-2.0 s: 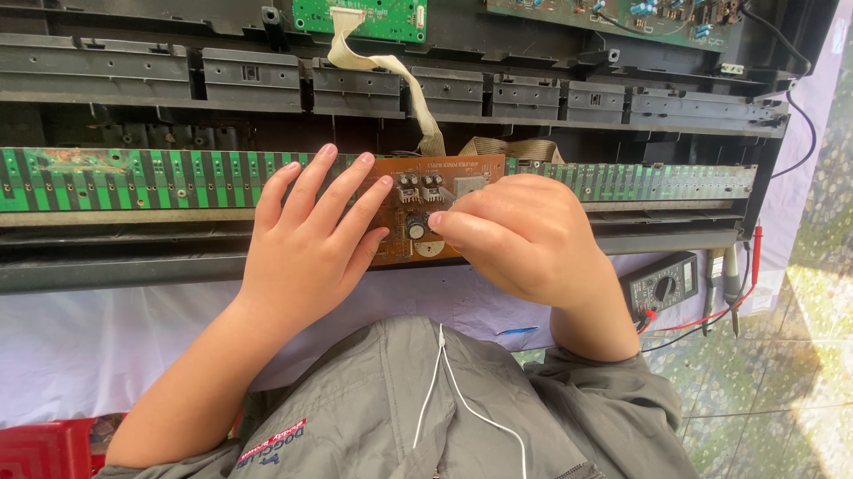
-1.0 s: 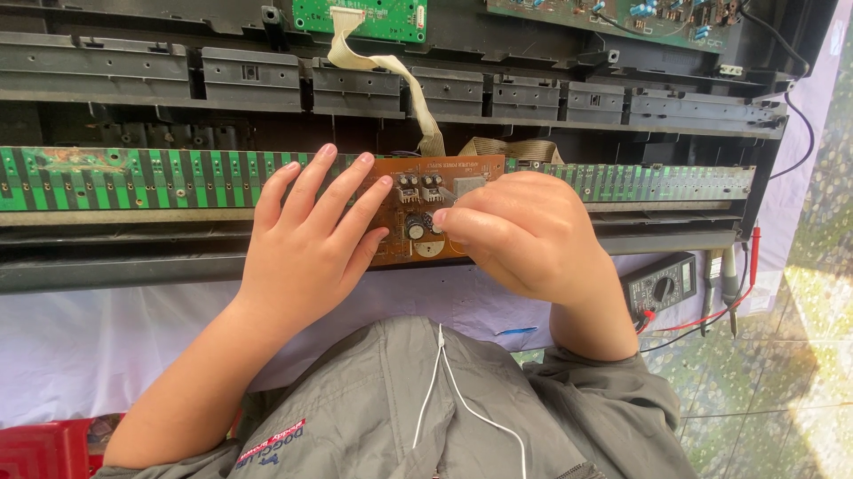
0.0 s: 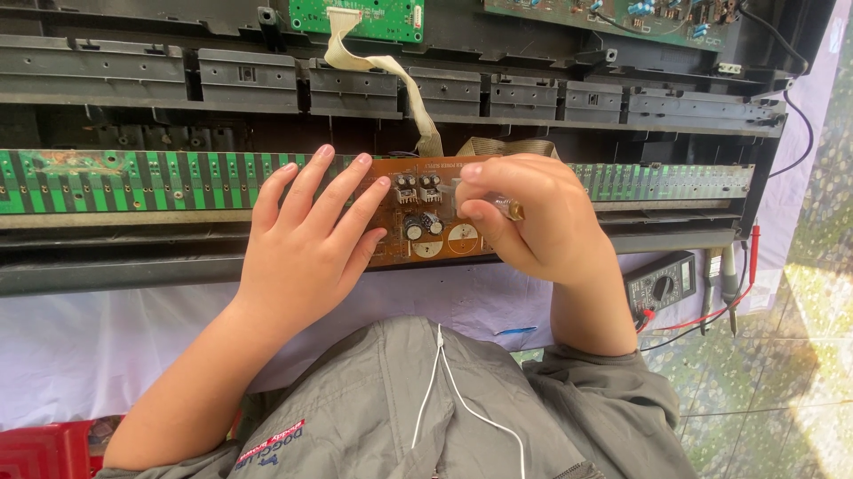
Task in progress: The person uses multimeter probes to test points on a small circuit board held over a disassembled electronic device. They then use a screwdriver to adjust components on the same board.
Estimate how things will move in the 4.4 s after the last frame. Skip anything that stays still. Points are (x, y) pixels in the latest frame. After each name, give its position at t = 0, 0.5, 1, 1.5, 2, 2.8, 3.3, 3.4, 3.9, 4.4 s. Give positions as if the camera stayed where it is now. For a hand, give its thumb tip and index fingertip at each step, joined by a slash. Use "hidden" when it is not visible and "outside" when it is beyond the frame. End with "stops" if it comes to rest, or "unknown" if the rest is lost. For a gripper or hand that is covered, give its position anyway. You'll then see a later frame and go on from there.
clear-handled tester screwdriver: (496, 206) (492, 190) (488, 194) (495, 174) (487, 181) (477, 201) (450, 232) (455, 235) (461, 203) (452, 197)
right hand: (474, 200)/(468, 174) (471, 192)/(474, 163) (461, 193)/(461, 184) (481, 175)/(485, 151) (483, 187)/(494, 148) (481, 204)/(476, 167) (435, 241)/(428, 212) (456, 249)/(441, 219) (471, 212)/(461, 184) (457, 210)/(447, 180)

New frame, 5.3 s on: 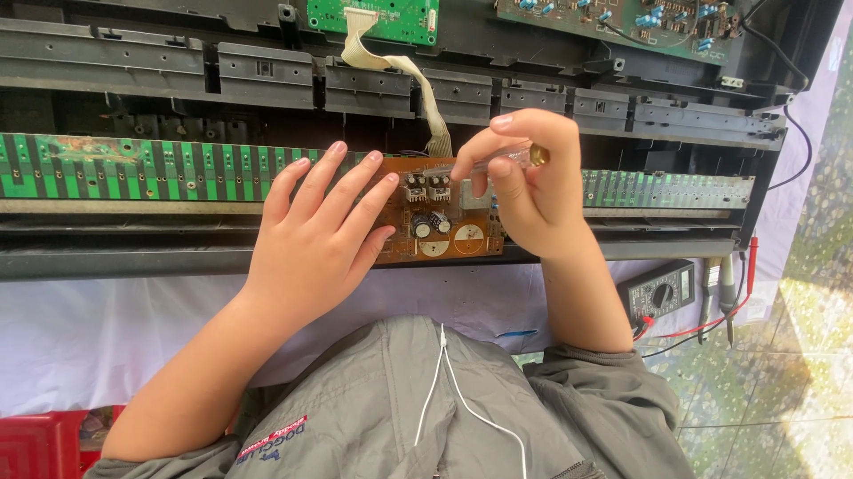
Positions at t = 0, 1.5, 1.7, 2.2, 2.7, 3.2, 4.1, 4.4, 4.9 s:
clear-handled tester screwdriver: (490, 161) (583, 208) (586, 193) (572, 183) (567, 178) (575, 187) (513, 261) (509, 250) (508, 257)
right hand: (501, 160)/(498, 134) (629, 191)/(625, 171) (645, 178)/(635, 168) (621, 165)/(615, 153) (614, 158)/(605, 147) (620, 172)/(614, 159) (525, 313)/(522, 306) (517, 300)/(518, 285) (520, 305)/(520, 290)

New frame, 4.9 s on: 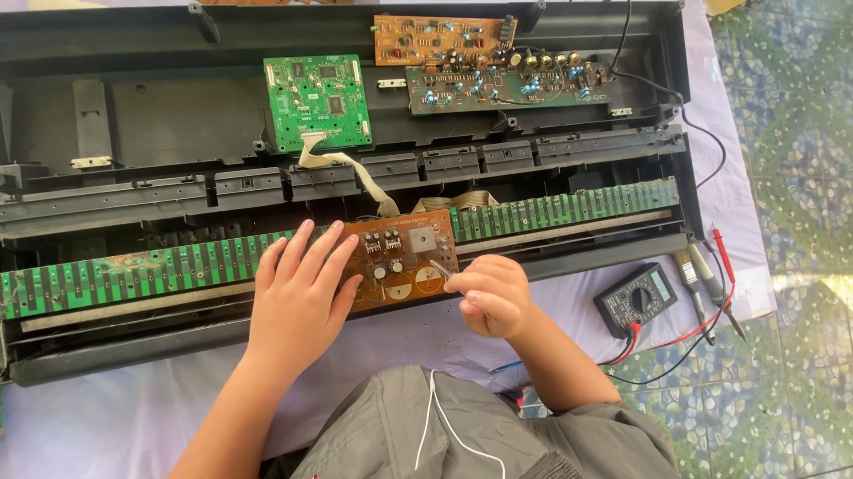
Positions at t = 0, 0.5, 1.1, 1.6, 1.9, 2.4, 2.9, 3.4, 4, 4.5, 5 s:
clear-handled tester screwdriver: (446, 274) (444, 274) (447, 275) (442, 274) (469, 269) (459, 185) (484, 188) (481, 183) (432, 209) (483, 211) (518, 237)
right hand: (469, 314)/(461, 298) (453, 311)/(450, 302) (449, 308)/(448, 307) (445, 308)/(444, 307) (497, 278)/(500, 261) (477, 141)/(470, 134) (496, 140)/(493, 142) (506, 145)/(502, 147) (443, 198)/(445, 192) (512, 189)/(508, 185) (544, 218)/(542, 211)

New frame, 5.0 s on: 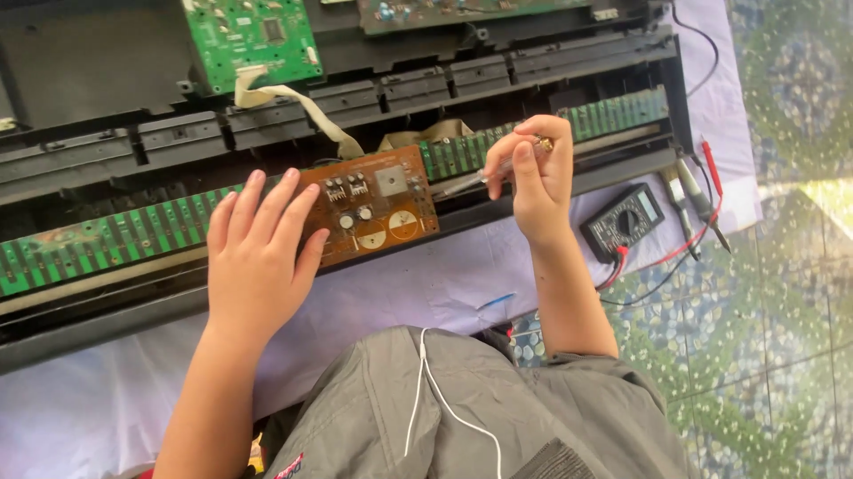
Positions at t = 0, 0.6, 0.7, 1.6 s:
clear-handled tester screwdriver: (496, 170) (783, 236) (766, 230) (683, 209)
right hand: (523, 145)/(521, 138) (834, 248)/(822, 250) (804, 247)/(791, 243) (689, 228)/(693, 220)

